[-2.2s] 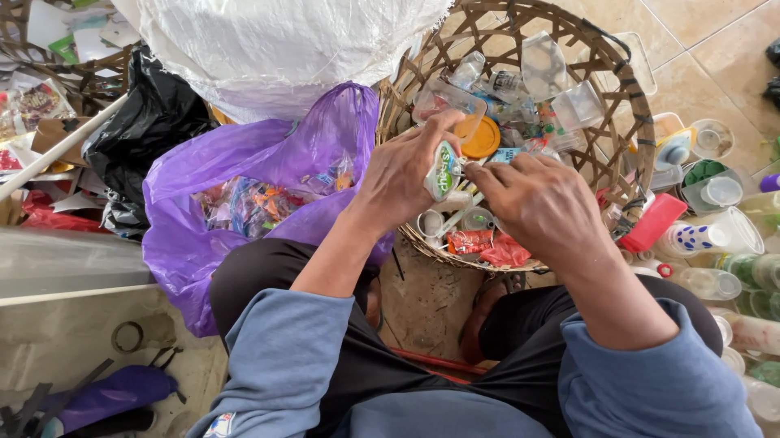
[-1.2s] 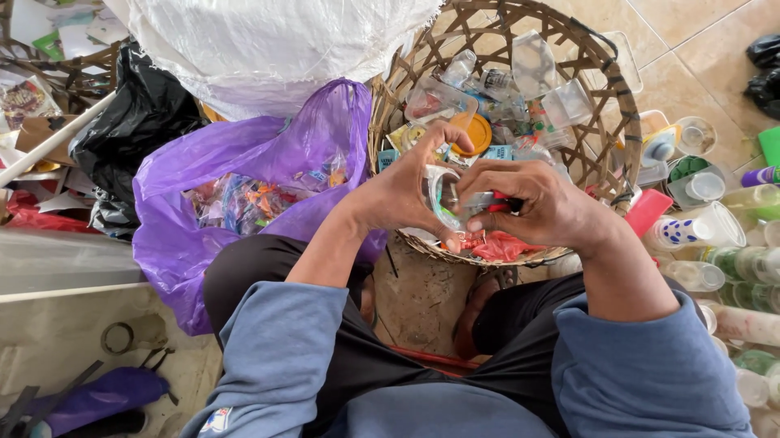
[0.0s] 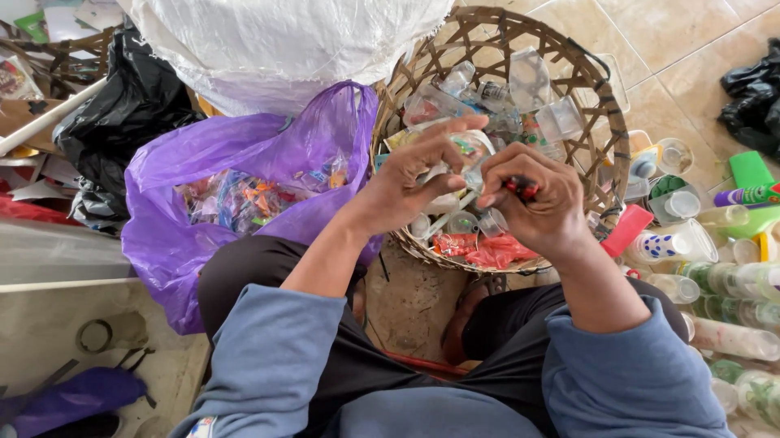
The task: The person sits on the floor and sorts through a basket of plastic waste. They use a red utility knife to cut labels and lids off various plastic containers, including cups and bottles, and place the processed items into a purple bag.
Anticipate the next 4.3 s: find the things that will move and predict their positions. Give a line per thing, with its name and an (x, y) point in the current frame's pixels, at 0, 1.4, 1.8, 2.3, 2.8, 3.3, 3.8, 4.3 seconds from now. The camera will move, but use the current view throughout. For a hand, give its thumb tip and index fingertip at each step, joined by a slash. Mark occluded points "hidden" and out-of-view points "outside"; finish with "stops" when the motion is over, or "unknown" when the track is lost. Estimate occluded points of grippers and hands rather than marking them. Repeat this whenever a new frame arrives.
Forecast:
red utility knife: (522, 187) (508, 187) (511, 182) (504, 174) (532, 137) (547, 145) (486, 198) (507, 184)
clear ribbed plastic cup: (456, 170) (455, 196) (458, 197) (469, 192) (470, 167) (425, 161) (431, 191) (449, 171)
green printed film lid: (474, 176) (463, 181) (465, 178) (473, 168) (495, 141) (504, 142) hidden hidden
left hand: (467, 180)/(460, 183) (484, 204)/(476, 115) (473, 217)/(479, 115) (473, 170)/(461, 167) (463, 155)/(467, 161) (417, 133)/(409, 148) (448, 162)/(437, 168) (459, 193)/(450, 188)
right hand: (472, 191)/(486, 195) (463, 176)/(467, 173) (474, 175)/(474, 175) (472, 162)/(473, 156) (505, 119)/(503, 128) (517, 128)/(519, 133) (452, 211)/(446, 210) (460, 192)/(465, 191)

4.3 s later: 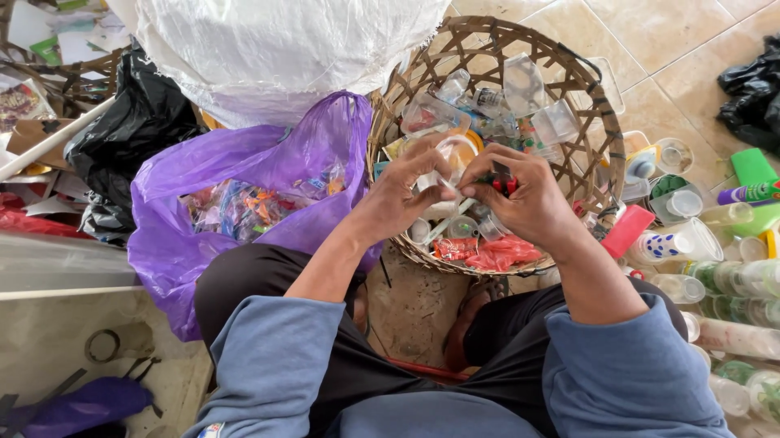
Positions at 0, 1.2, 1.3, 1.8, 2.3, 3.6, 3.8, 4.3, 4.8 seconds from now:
red utility knife: (503, 183) (658, 130) (606, 146) (408, 155) hidden (507, 189) (509, 192) (524, 194) (517, 211)
clear ribbed plastic cup: (446, 170) (451, 193) (451, 188) (441, 224) (426, 195) (441, 156) (453, 161) (465, 171) (452, 200)
left hand: (456, 192)/(447, 187) (451, 228)/(439, 207) (457, 228)/(437, 201) (433, 262)/(454, 193) (422, 260)/(403, 211) (432, 160)/(456, 163) (442, 154)/(420, 190) (459, 159)/(408, 196) (443, 174)/(462, 180)
right hand: (457, 191)/(462, 189) (642, 90)/(656, 99) (583, 114)/(589, 114) (410, 189)/(412, 180) (264, 186)/(245, 172) (462, 181)/(473, 142) (477, 179)/(479, 151) (498, 178)/(489, 163) (482, 207)/(475, 181)

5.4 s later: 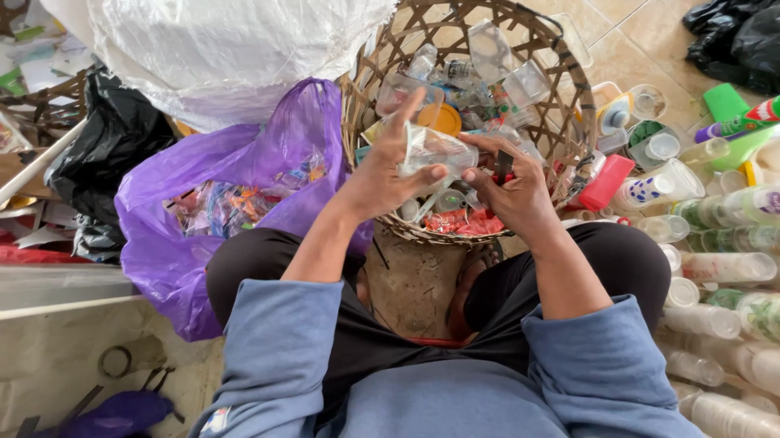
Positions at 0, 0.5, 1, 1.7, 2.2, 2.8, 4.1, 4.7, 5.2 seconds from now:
red utility knife: (503, 168) (514, 164) (505, 187) (493, 194) (768, 222) hidden (626, 239) (660, 257) hidden
clear ribbed plastic cup: (436, 156) (445, 150) (435, 179) (425, 181) (699, 172) (683, 238) (613, 219) (627, 223) hidden
left hand: (448, 175)/(424, 91) (425, 156)/(447, 169) (435, 175)/(431, 144) (431, 175)/(420, 139) (356, 97)/(341, 66) (362, 110)/(347, 90) (375, 114)/(351, 89) (437, 113)/(423, 69) (381, 164)/(365, 110)
right hand: (461, 175)/(463, 141) (473, 169)/(471, 133) (454, 196)/(457, 155) (448, 193)/(448, 157) (701, 189)/(758, 168) (694, 238)/(720, 216) (585, 230)/(633, 211) (650, 226)/(689, 212) (475, 115)/(473, 99)

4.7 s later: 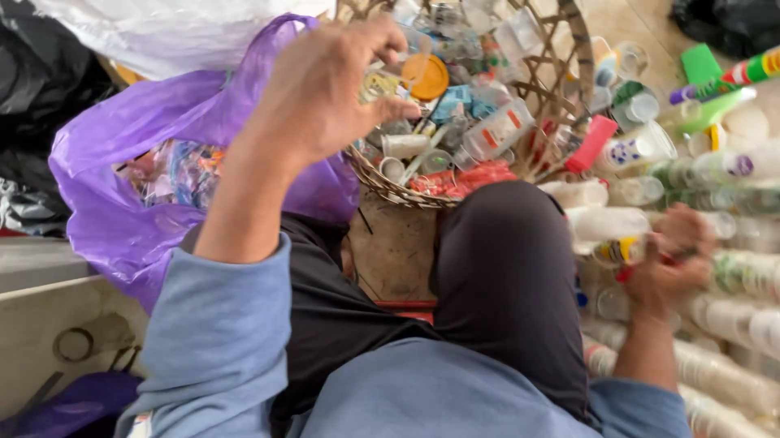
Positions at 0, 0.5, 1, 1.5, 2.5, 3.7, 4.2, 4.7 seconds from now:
red utility knife: (652, 262) hidden hidden hidden (501, 27) (447, 82) (466, 86) (458, 74)
plastic cup with blue and white lid: hidden hidden hidden hidden (330, 28) (377, 103) (394, 126) (384, 112)
left hand: (413, 107)/(395, 52) (351, 161)/(331, 95) (339, 166)/(315, 82) (372, 167)/(348, 95) (399, 75)/outside (391, 141)/(381, 60) (405, 167)/(400, 106) (396, 146)/(389, 62)
right hand: (645, 228)/(686, 214) (460, 97)/(457, 78) (466, 130)/(464, 115) (442, 136)/(432, 122) outside (471, 71)/(449, 61) (451, 68)/(431, 75) (471, 45)/(458, 53)

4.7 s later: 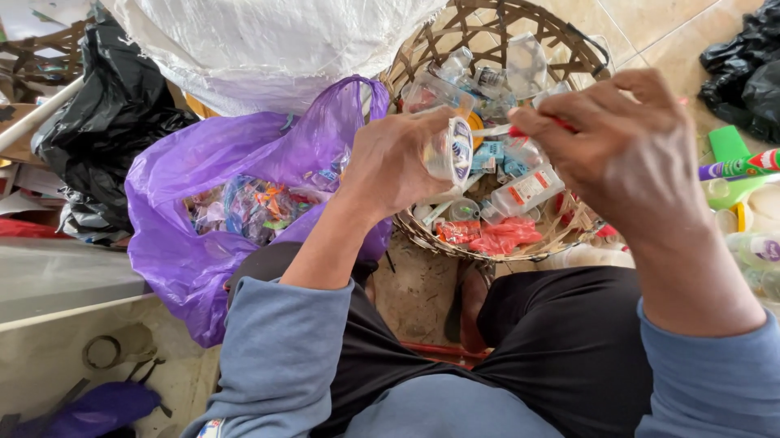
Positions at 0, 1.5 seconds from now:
red utility knife: (524, 128) (477, 149)
left hand: (456, 181)/(461, 110) (443, 145)/(444, 104)
right hand: (539, 106)/(527, 111) (502, 165)/(488, 131)

